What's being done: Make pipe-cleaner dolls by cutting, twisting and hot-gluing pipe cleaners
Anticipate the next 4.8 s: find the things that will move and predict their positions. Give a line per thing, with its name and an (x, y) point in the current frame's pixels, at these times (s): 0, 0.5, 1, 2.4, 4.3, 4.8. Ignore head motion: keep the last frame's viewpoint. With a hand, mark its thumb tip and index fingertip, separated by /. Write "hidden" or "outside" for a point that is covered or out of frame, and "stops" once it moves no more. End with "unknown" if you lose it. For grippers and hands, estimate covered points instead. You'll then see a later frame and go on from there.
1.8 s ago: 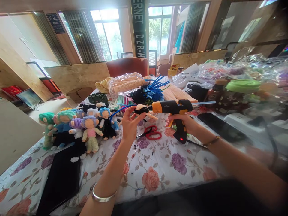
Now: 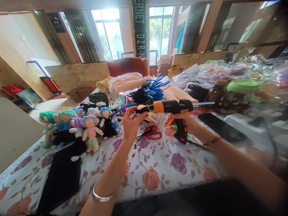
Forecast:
peach pipe-cleaner doll with black hair: (144, 112) (144, 111) (146, 110) (143, 112) (133, 111) (135, 111)
left hand: (146, 114)/(138, 108) (146, 113)/(137, 108) (146, 112)/(138, 109) (149, 116)/(139, 110) (130, 110)/(123, 109) (130, 109)/(125, 110)
right hand: (169, 116)/(168, 121) (169, 116)/(167, 120) (169, 116)/(168, 119) (170, 114)/(171, 116) (150, 130)/(147, 133) (150, 122)/(147, 126)

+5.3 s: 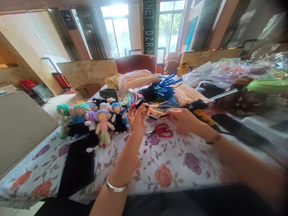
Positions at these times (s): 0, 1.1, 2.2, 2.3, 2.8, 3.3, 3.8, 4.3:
peach pipe-cleaner doll with black hair: hidden (156, 108) (160, 109) (160, 109) (161, 109) (162, 109) (163, 110) (164, 110)
short black pipe-cleaner piece: (165, 116) (168, 103) (168, 108) stops
right hand: (166, 118)/(164, 118) (171, 106)/(170, 105) (176, 110)/(174, 110) (176, 110)/(174, 110) (174, 110)/(173, 113) (173, 110)/(172, 115) (173, 112)/(171, 116) (172, 112)/(170, 116)

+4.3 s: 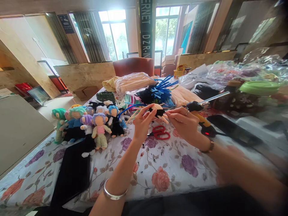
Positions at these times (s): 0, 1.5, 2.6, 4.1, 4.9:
peach pipe-cleaner doll with black hair: (160, 113) (161, 114) (161, 118) (165, 123) (161, 123)
right hand: (168, 115)/(166, 119) (164, 111)/(171, 107) (166, 112)/(164, 115) (165, 122)/(169, 110) (163, 121)/(166, 112)

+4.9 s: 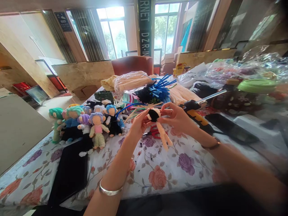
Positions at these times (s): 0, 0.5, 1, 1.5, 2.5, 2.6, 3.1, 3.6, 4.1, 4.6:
left hand: (149, 110)/(153, 108) (150, 110)/(153, 108) (149, 111)/(152, 108) (150, 107)/(153, 105) (159, 118)/(153, 103) (159, 118)/(153, 103) (160, 121)/(156, 105) (163, 122)/(157, 103) stops
right hand: (159, 120)/(163, 111) (159, 120)/(165, 110) (158, 120)/(165, 110) (159, 118)/(164, 110) (160, 118)/(164, 108) (160, 118)/(164, 108) (162, 118)/(158, 105) (161, 121)/(155, 109) stops

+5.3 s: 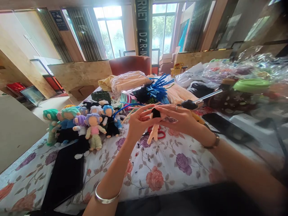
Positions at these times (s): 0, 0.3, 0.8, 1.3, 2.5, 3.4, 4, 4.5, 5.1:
peach pipe-cleaner doll with black hair: (156, 123) (156, 123) (155, 120) (156, 117) (152, 119) (131, 112) (140, 120) stops
left hand: (160, 121)/(154, 105) (160, 121)/(154, 106) (159, 121)/(153, 104) (160, 121)/(155, 106) (160, 123)/(157, 108) (128, 105)/(124, 101) (131, 107)/(135, 110) (135, 108)/(136, 110) (137, 109)/(133, 111)
right hand: (159, 121)/(153, 110) (159, 121)/(152, 113) (159, 120)/(155, 107) (162, 120)/(159, 106) (157, 122)/(147, 116) (128, 108)/(119, 107) unknown

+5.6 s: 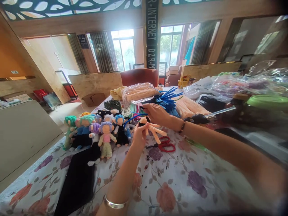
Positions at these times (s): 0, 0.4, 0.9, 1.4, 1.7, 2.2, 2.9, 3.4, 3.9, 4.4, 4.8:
peach pipe-cleaner doll with black hair: (150, 127) (156, 126) (155, 125) (153, 126) (153, 126) (153, 125) (154, 126) (154, 126) (154, 126) (146, 123) (149, 122)
long black pipe cleaner: (142, 108) (175, 137) (195, 144) (195, 144) (195, 144) (195, 144) (195, 144) (195, 144) (195, 144) (195, 144) (195, 140)
left hand: (150, 123)/(145, 120) (158, 126)/(149, 115) (155, 121)/(147, 116) (152, 122)/(145, 117) (152, 122)/(145, 117) (153, 122)/(147, 117) (153, 123)/(147, 118) (153, 123)/(147, 118) (152, 123)/(146, 118) (145, 121)/(142, 119) (148, 122)/(142, 120)
right hand: (144, 111)/(141, 111) (184, 144)/(176, 149) (174, 150)/(170, 152) (236, 143)/(233, 137) (239, 140)/(237, 134) (252, 136)/(251, 134) (251, 142)/(252, 136) (251, 142)/(253, 136) unknown

